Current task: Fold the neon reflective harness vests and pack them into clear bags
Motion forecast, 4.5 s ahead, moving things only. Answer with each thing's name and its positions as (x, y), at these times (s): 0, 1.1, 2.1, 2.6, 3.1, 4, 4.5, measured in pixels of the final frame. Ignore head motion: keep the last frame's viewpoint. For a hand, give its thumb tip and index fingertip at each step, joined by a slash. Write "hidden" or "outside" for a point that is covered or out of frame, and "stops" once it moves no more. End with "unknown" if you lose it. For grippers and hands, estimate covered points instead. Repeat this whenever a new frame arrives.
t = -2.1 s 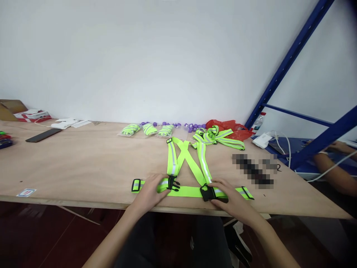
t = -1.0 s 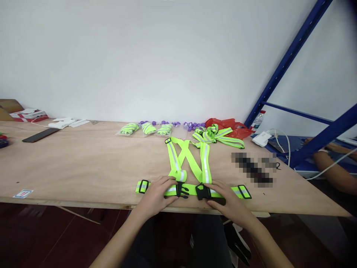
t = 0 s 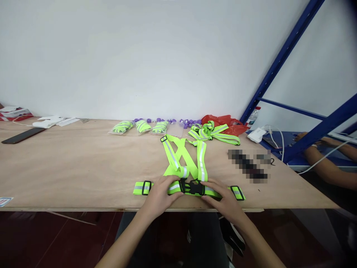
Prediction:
left hand: (181, 192)/(181, 180) (152, 191)/(158, 178) (145, 192)/(153, 178) (147, 188)/(151, 177) (145, 186)/(149, 174) (134, 188)/(140, 176) (137, 191)/(141, 179)
right hand: (203, 194)/(200, 183) (235, 196)/(229, 183) (228, 197)/(223, 183) (227, 201)/(220, 186) (227, 203)/(219, 186) (235, 198)/(227, 186) (229, 198)/(223, 184)

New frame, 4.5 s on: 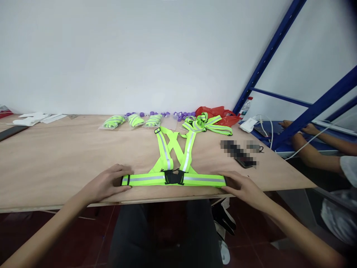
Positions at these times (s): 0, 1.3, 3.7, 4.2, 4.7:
neon reflective harness vest with black buckle: (175, 162) (173, 162) (174, 174) (175, 175) (174, 170)
right hand: (221, 185)/(215, 173) (220, 185)/(214, 175) (184, 133)/(182, 131) (184, 129)/(182, 124) (161, 137)/(159, 136)

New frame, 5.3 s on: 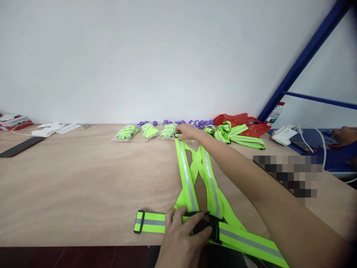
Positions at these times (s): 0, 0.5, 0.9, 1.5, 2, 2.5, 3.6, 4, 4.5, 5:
neon reflective harness vest with black buckle: (201, 194) (199, 196) (203, 197) (201, 196) (202, 197) (202, 198) (202, 187) (197, 183) stops
left hand: (198, 231)/(213, 230) (199, 229)/(206, 222) (209, 240)/(205, 215) (210, 237)/(205, 212) (223, 236)/(216, 196) (225, 233)/(218, 198) (222, 208)/(212, 185) unknown
right hand: (181, 139)/(177, 136) (177, 143)/(174, 138) (177, 145)/(175, 143) (173, 143)/(171, 139) (199, 145)/(198, 143) (196, 142)/(197, 139) (222, 162)/(220, 155) (266, 231)/(246, 224) (275, 216)/(250, 210) (270, 230)/(258, 214)

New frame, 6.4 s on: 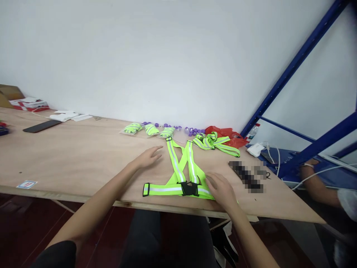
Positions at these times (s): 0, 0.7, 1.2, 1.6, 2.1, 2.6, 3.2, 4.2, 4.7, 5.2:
left hand: (161, 154)/(163, 146) (169, 149)/(171, 141) (169, 150)/(171, 142) (169, 149)/(171, 142) (170, 149)/(171, 141) (172, 146)/(172, 139) (171, 147)/(172, 139) (170, 147)/(172, 140) stops
right hand: (207, 179)/(204, 177) (207, 180)/(203, 176) (207, 179)/(203, 176) (207, 179)/(203, 176) (208, 179)/(203, 175) (207, 180)/(203, 176) (207, 179)/(203, 175) (208, 179)/(203, 176) (201, 159)/(198, 157) (185, 152)/(181, 152)

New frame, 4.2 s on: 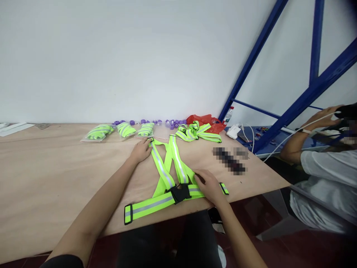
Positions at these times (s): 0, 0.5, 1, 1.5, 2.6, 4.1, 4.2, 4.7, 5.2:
left hand: (152, 147)/(153, 138) (151, 147)/(153, 139) (152, 148)/(155, 139) (156, 139)/(157, 135) (154, 137)/(152, 137) (153, 137)/(148, 132) (151, 141)/(147, 136) (128, 218)/(135, 196) (126, 211)/(134, 193)
right hand: (197, 176)/(192, 172) (187, 155)/(184, 154) (168, 149)/(165, 150) (168, 151)/(163, 151) (168, 152)/(163, 151) (169, 153)/(163, 148) (179, 151)/(175, 143) (225, 195)/(219, 180) (226, 194)/(219, 184)

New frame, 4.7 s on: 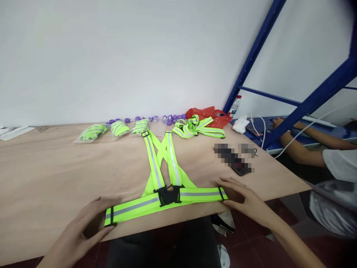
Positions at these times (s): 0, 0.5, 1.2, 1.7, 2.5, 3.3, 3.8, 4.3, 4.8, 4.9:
left hand: (111, 225)/(119, 201) (108, 218)/(119, 198) (111, 218)/(120, 198) (110, 219)/(115, 200) (109, 223)/(117, 210) (112, 218)/(119, 197) (113, 221)/(122, 205) (110, 219)/(118, 200) (109, 222)/(117, 204) (110, 222)/(117, 204)
right hand: (223, 200)/(216, 183) (223, 199)/(216, 188) (221, 197)/(215, 187) (223, 198)/(215, 187) (222, 199)/(216, 188) (219, 192)/(213, 183) (217, 190)/(213, 183) stops

